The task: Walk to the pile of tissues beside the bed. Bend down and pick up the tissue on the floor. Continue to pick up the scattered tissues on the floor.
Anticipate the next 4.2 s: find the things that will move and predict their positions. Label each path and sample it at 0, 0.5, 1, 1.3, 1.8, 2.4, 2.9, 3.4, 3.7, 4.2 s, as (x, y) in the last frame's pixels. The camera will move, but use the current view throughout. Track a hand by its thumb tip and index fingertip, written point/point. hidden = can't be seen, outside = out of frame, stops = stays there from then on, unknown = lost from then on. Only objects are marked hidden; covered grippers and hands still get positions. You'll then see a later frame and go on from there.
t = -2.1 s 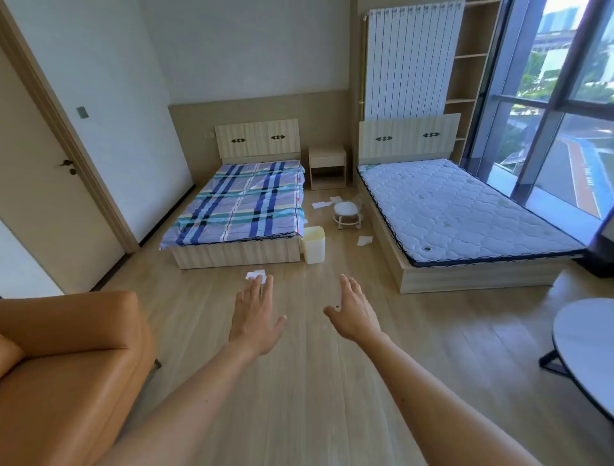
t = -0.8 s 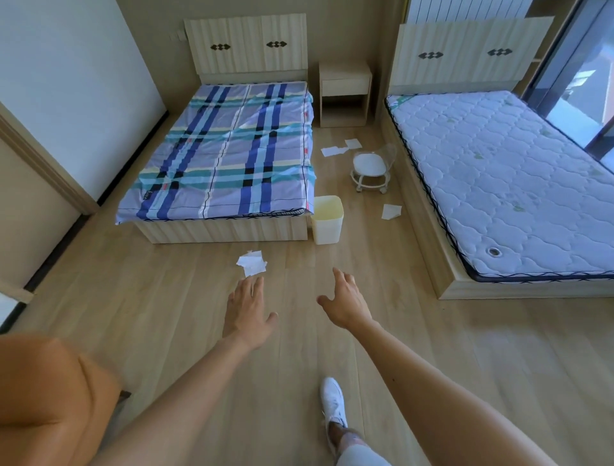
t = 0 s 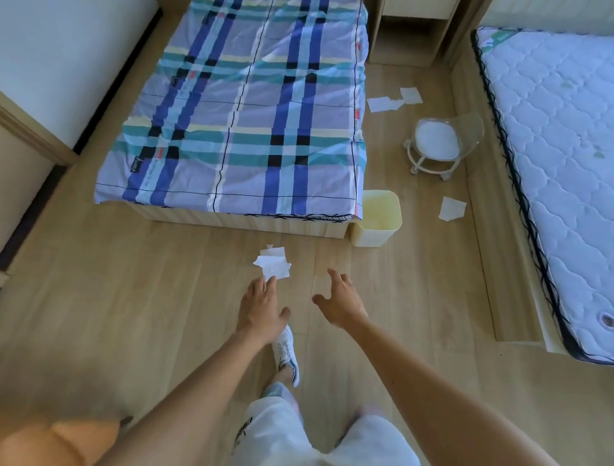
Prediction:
white tissue bunch: (272, 262) (272, 262) (272, 262) (275, 261) (291, 267) (388, 231) (447, 193) (444, 171) (433, 183) (424, 193)
left hand: (287, 307)/(273, 279) (278, 277)/(270, 266) (277, 272)/(272, 262) (280, 266)/(273, 254) (287, 264)/(288, 264) (391, 230)/(390, 222) (441, 195)/(445, 190) (440, 169)/(440, 167) (430, 181)/(430, 180) (422, 191)/(421, 190)
right hand: (313, 295)/(330, 268) (288, 255)/(299, 243) (299, 269)/(304, 257) (300, 267)/(304, 255) (311, 266)/(316, 255) (390, 235)/(392, 230) (447, 191)/(453, 190) (471, 191)/(475, 185) (458, 204)/(458, 196) (451, 215)/(449, 215)

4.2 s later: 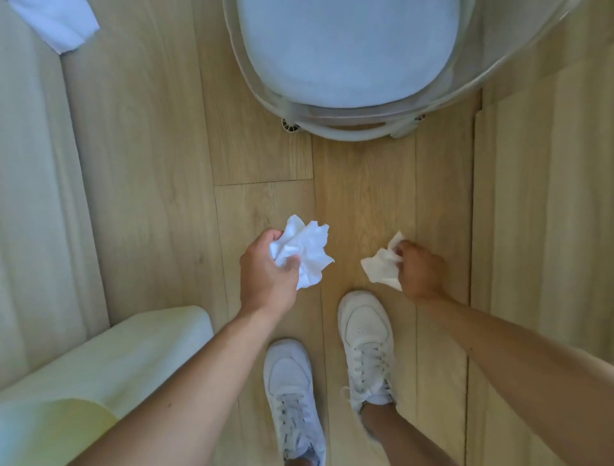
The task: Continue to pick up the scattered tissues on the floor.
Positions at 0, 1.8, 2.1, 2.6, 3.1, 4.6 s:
white tissue bunch: (302, 250) outside outside outside outside hidden
narrow white tissue: (58, 19) outside outside outside outside hidden
left hand: (291, 252)/(286, 249) outside outside outside outside unknown
right hand: (405, 260)/(402, 252) outside outside outside outside unknown

